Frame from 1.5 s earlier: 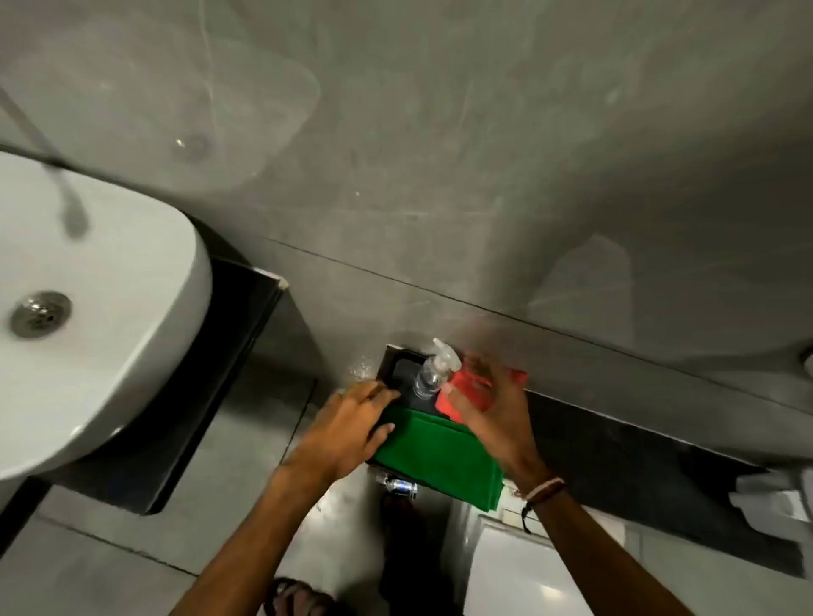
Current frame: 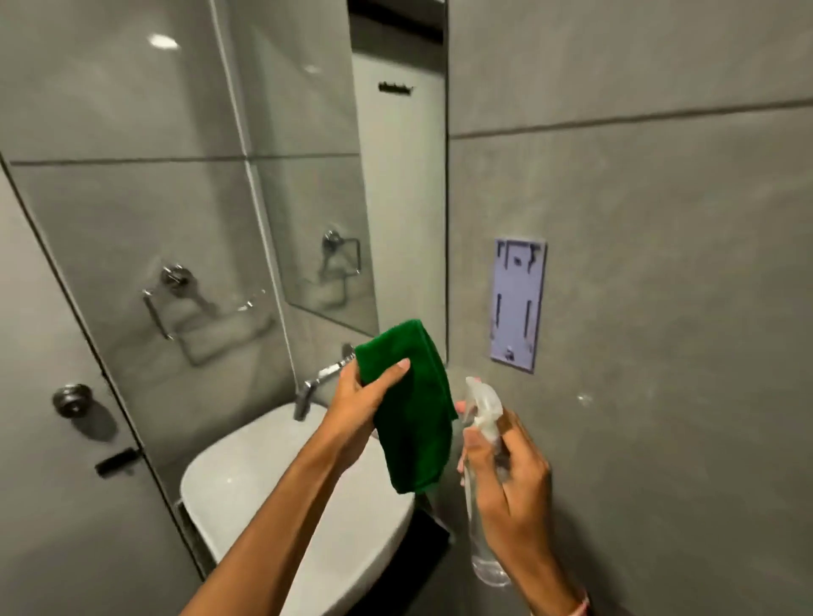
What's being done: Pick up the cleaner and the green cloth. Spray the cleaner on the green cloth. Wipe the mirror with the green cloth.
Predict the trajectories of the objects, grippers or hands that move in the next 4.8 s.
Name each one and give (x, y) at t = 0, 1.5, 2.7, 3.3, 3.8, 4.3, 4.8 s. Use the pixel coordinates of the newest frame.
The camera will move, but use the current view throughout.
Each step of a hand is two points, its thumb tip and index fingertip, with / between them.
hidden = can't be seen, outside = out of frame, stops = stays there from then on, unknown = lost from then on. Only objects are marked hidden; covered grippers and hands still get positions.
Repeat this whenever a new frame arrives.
green cloth: (409, 404) (495, 437) (473, 470) (311, 226) outside outside (288, 237)
clear spray bottle: (484, 489) outside outside hidden hidden hidden hidden
left hand: (408, 364)/(403, 351) (470, 366)/(494, 378) (462, 387)/(480, 400) (262, 226)/(283, 194) (409, 11)/outside outside (287, 230)/(270, 220)
right hand: (477, 427)/(472, 386) (601, 571)/(585, 569) (508, 459)/(501, 445) (400, 146)/(432, 92) (460, 63)/outside (461, 67)/outside (458, 58)/outside

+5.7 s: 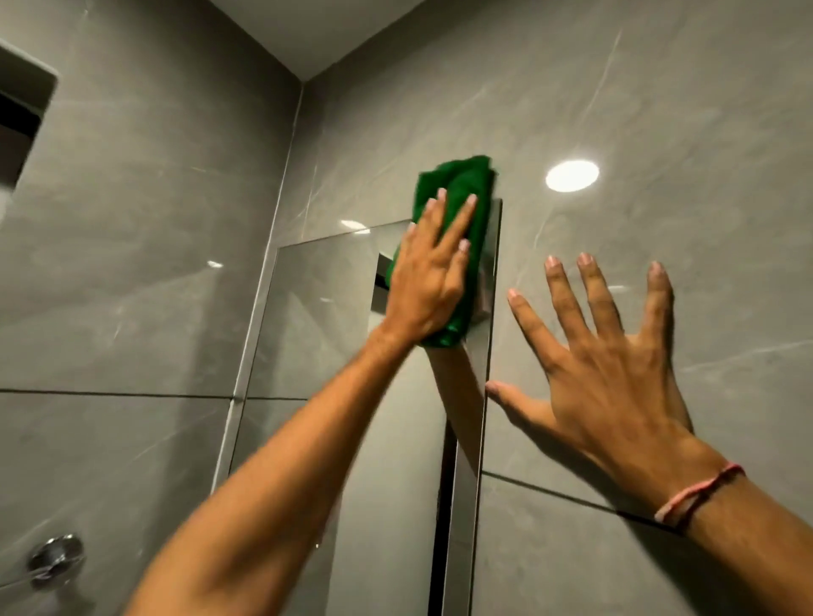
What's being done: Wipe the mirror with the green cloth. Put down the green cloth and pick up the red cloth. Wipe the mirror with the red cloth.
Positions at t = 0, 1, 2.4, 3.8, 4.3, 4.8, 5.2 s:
green cloth: (447, 244) (431, 304) hidden hidden hidden hidden hidden
red cloth: hidden hidden hidden hidden outside (381, 229) (482, 246)
left hand: (460, 243)/(460, 200) (477, 313)/(450, 261) unknown
right hand: (496, 383)/(527, 288) (524, 338)/(544, 277) unknown

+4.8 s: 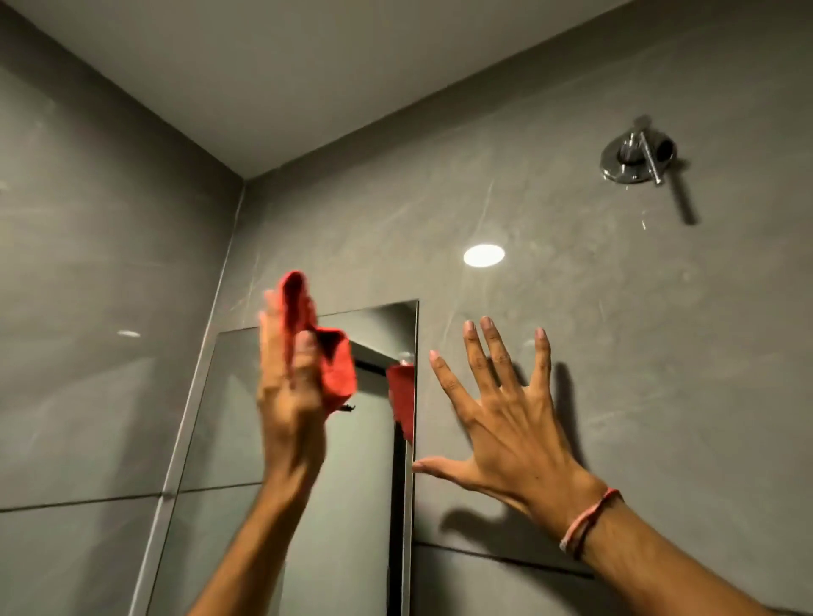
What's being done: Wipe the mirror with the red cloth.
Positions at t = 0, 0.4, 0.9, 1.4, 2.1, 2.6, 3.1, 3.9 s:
red cloth: (318, 349) (403, 343) (287, 335) outside (372, 382) outside (435, 311) outside
left hand: (295, 336)/(266, 290) (411, 347)/(397, 302) (283, 335)/(276, 304) outside (359, 402)/(358, 357) outside (427, 322)/(423, 289) outside
right hand: (415, 467)/(439, 357) (415, 443)/(434, 352) (418, 435)/(433, 358) (413, 438)/(428, 359) (414, 439)/(429, 356) (420, 438)/(435, 360) (491, 374)/(502, 309) outside

